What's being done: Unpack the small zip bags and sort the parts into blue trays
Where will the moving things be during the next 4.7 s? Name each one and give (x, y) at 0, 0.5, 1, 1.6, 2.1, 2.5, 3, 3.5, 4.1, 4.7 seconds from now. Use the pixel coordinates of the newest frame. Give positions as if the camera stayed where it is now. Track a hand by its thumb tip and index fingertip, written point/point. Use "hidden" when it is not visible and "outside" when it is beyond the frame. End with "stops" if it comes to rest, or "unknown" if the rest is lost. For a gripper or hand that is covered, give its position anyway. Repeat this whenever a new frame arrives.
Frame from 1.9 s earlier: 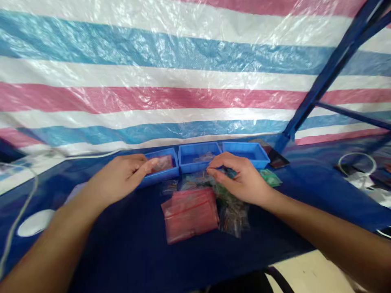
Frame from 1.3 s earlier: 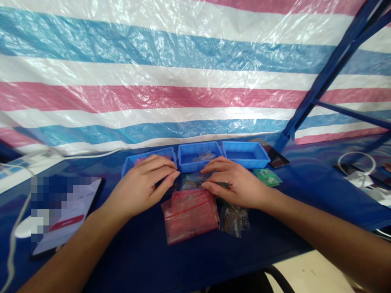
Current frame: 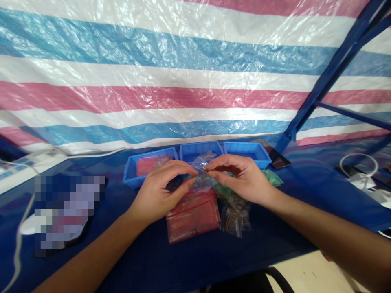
small clear zip bag of parts: (201, 170) (202, 177) (202, 174) (203, 176) (201, 177) (197, 169) (202, 157) stops
left hand: (193, 181)/(197, 176) (192, 177)/(197, 174) (192, 178)/(189, 170) (190, 179)/(190, 171) (192, 178)/(196, 176) (189, 172)/(192, 176) (206, 201)/(209, 193) (203, 197)/(212, 185) (191, 181)/(204, 168) (194, 177)/(196, 177)
right hand: (210, 176)/(207, 172) (209, 177)/(206, 174) (210, 172)/(215, 165) (212, 172)/(213, 170) (210, 175)/(205, 173) (210, 177)/(202, 178) (214, 158)/(210, 155) (215, 158)/(212, 159) (212, 170)/(205, 159) (209, 173)/(207, 173)

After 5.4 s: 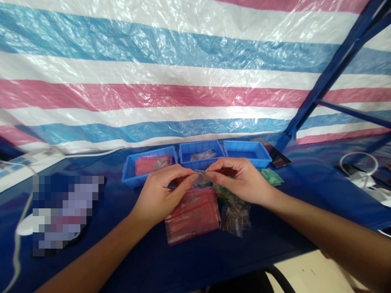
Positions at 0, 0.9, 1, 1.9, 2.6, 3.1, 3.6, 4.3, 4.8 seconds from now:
small clear zip bag of parts: (202, 177) (199, 173) (201, 173) (203, 174) (197, 165) (203, 155) stops
left hand: (197, 179)/(198, 180) (193, 172)/(192, 185) (190, 171)/(194, 185) (197, 179)/(197, 174) (192, 168)/(192, 172) (196, 187)/(196, 181) (189, 182)/(194, 179) (202, 184)/(198, 166) (197, 190)/(198, 171)
right hand: (208, 175)/(206, 178) (212, 175)/(203, 172) (212, 173)/(206, 172) (212, 172)/(208, 170) (210, 175)/(203, 172) (216, 159)/(211, 150) (214, 162)/(209, 158) (207, 180)/(205, 171) (205, 186)/(203, 178)

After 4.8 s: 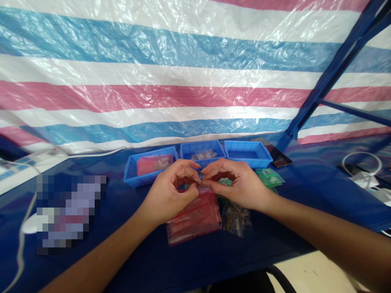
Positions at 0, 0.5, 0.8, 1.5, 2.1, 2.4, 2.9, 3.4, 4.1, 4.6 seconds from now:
small clear zip bag of parts: (202, 184) (201, 180) (202, 178) (204, 174) (199, 175) (202, 179) (201, 176) (202, 181) (196, 169) (204, 154)
left hand: (197, 189)/(198, 171) (198, 188)/(199, 172) (200, 180)/(197, 168) (203, 180)/(200, 181) (203, 185)/(203, 166) (198, 181)/(200, 167) (194, 178)/(194, 160) (199, 178)/(203, 168) (197, 174)/(193, 163) (196, 174)/(198, 171)
right hand: (205, 186)/(203, 178) (205, 181)/(206, 170) (212, 175)/(200, 175) (208, 177)/(209, 172) (207, 178)/(200, 170) (207, 181)/(200, 176) (212, 178)/(200, 167) (211, 183)/(203, 184) (209, 186)/(196, 177) (212, 165)/(207, 158)

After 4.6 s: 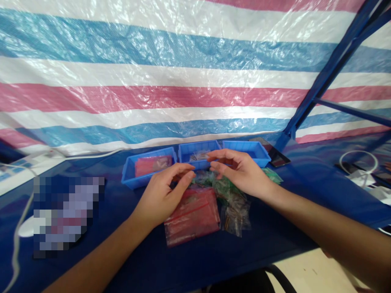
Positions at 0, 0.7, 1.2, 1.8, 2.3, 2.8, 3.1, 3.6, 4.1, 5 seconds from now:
small clear zip bag of parts: hidden (203, 179) (206, 181) (200, 180) (203, 181) (204, 178) (198, 175) (199, 171) (204, 175) (203, 178)
left hand: (195, 175)/(197, 171) (198, 181)/(200, 180) (203, 186)/(202, 167) (197, 181)/(194, 164) (201, 183)/(198, 167) (200, 183)/(200, 168) (198, 178)/(194, 160) (197, 176)/(193, 156) (200, 181)/(202, 170) (199, 180)/(200, 176)
right hand: (211, 166)/(206, 158) (213, 178)/(205, 178) (207, 179)/(205, 172) (205, 182)/(202, 169) (208, 184)/(203, 174) (205, 180)/(204, 174) (206, 182)/(199, 170) (207, 184)/(195, 177) (208, 176)/(204, 173) (206, 179)/(203, 178)

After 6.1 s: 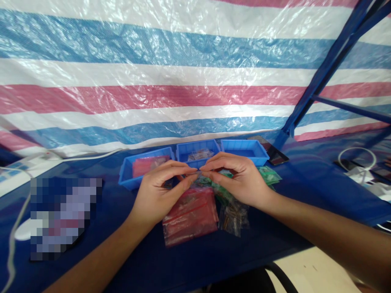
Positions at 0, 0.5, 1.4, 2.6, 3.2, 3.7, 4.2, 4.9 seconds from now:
small clear zip bag of parts: (200, 177) (200, 179) (199, 156) stops
left hand: (196, 179)/(197, 174) (194, 184)/(191, 177) (188, 172)/(179, 152) (193, 179)/(196, 174) (195, 185)/(190, 167) (192, 186)/(189, 152) (195, 184)/(189, 148) (193, 183)/(202, 169)
right hand: (206, 176)/(200, 173) (203, 180)/(200, 175) (211, 167)/(202, 158) (205, 177)/(201, 165) (204, 180)/(198, 168) (201, 186)/(196, 166) (204, 182)/(198, 168) (206, 176)/(203, 160)

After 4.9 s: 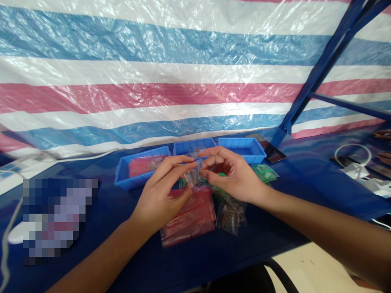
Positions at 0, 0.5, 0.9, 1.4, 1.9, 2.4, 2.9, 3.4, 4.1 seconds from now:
small clear zip bag of parts: (194, 176) (194, 174) (195, 175) (193, 180) (193, 179) (198, 180) (196, 153) stops
left hand: (190, 182)/(199, 168) (190, 178)/(192, 176) (192, 179)/(193, 172) (191, 182)/(187, 177) (191, 181)/(189, 177) (195, 180)/(191, 175) (194, 183)/(196, 182) (197, 190)/(201, 186) (193, 181)/(190, 176)
right hand: (202, 175)/(200, 159) (199, 178)/(196, 171) (201, 174)/(197, 176) (198, 181)/(194, 181) (198, 182)/(196, 182) (203, 179)/(199, 179) (213, 155)/(206, 154) (208, 163)/(204, 164) (200, 179)/(195, 168)

